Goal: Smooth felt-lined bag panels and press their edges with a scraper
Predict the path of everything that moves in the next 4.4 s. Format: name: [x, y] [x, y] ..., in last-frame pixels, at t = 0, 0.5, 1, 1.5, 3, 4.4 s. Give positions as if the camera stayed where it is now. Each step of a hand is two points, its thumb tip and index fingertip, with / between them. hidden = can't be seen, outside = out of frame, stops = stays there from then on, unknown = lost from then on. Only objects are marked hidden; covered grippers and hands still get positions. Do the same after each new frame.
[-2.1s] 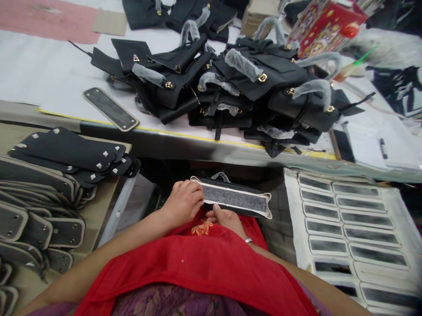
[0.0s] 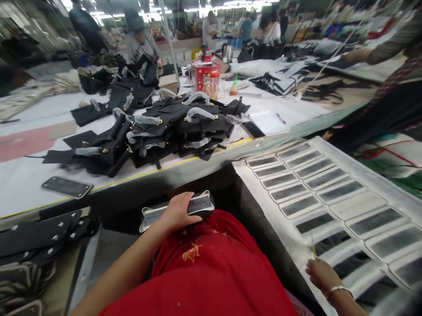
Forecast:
yellow plastic scraper: [314, 250] [223, 203] [213, 196] [214, 199] [221, 181] [216, 213]
left hand: [199, 218]/[195, 195] [209, 178]/[213, 192] [202, 174]/[207, 190] [203, 186]/[203, 195] [187, 199]/[186, 203] [203, 209]/[199, 186]
right hand: [305, 259]/[300, 256] [230, 199]/[235, 208] [207, 182]/[214, 191] [203, 186]/[212, 193] [208, 172]/[218, 176] [213, 199]/[219, 206]

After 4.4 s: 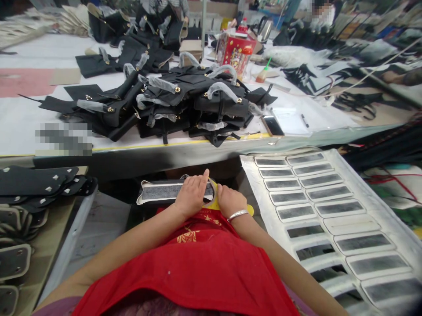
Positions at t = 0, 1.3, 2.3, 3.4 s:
yellow plastic scraper: [218, 200] [215, 189] [218, 173] [200, 173]
left hand: [207, 194]/[208, 170] [209, 205]/[202, 172] [209, 203]/[209, 182] [209, 206]/[208, 184]
right hand: [219, 186]/[222, 194] [207, 178]/[211, 179] [220, 158]/[209, 174] [201, 151]/[202, 167]

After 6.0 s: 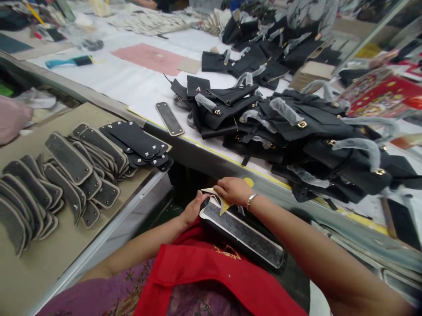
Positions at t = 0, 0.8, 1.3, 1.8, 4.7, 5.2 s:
black handbag with felt-lined base: [243, 234] [247, 235] [255, 232] hidden hidden hidden
yellow plastic scraper: [228, 197] [230, 196] [234, 211] [259, 203] [327, 157] [295, 131]
left hand: [200, 190]/[215, 197] [207, 194]/[214, 205] [218, 196]/[226, 203] [230, 189]/[226, 194] unknown
right hand: [215, 188]/[221, 192] [210, 195]/[217, 194] [216, 198]/[224, 204] [222, 202]/[227, 206] [338, 140]/[327, 152] [302, 98]/[288, 117]

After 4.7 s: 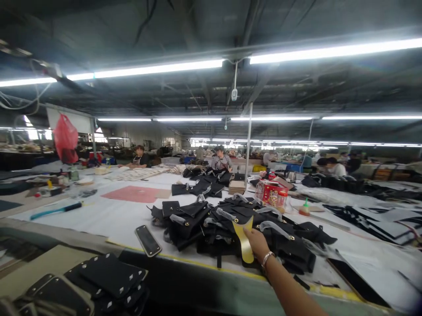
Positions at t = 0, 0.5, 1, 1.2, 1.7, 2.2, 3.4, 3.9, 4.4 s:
yellow plastic scraper: [245, 240] [218, 231] outside outside outside outside hidden hidden outside
right hand: [243, 229]/[243, 237] [214, 218]/[213, 225] outside outside outside outside unknown

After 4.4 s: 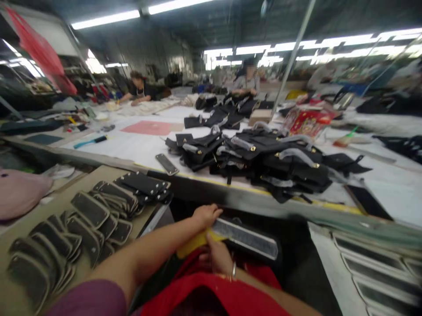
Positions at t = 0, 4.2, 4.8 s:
left hand: [223, 213]/[220, 215] [207, 247]/[225, 216] [200, 217]/[205, 216]

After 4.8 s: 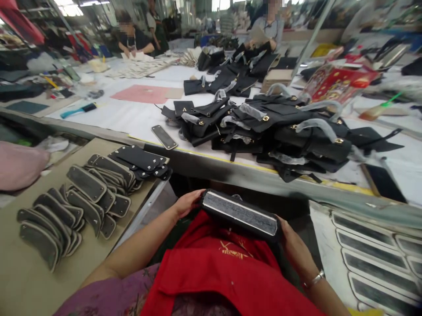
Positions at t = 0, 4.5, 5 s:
black handbag with felt-lined base: [239, 215] [241, 212] [235, 204]
right hand: [284, 223]/[270, 216] [290, 225]/[286, 213] unknown

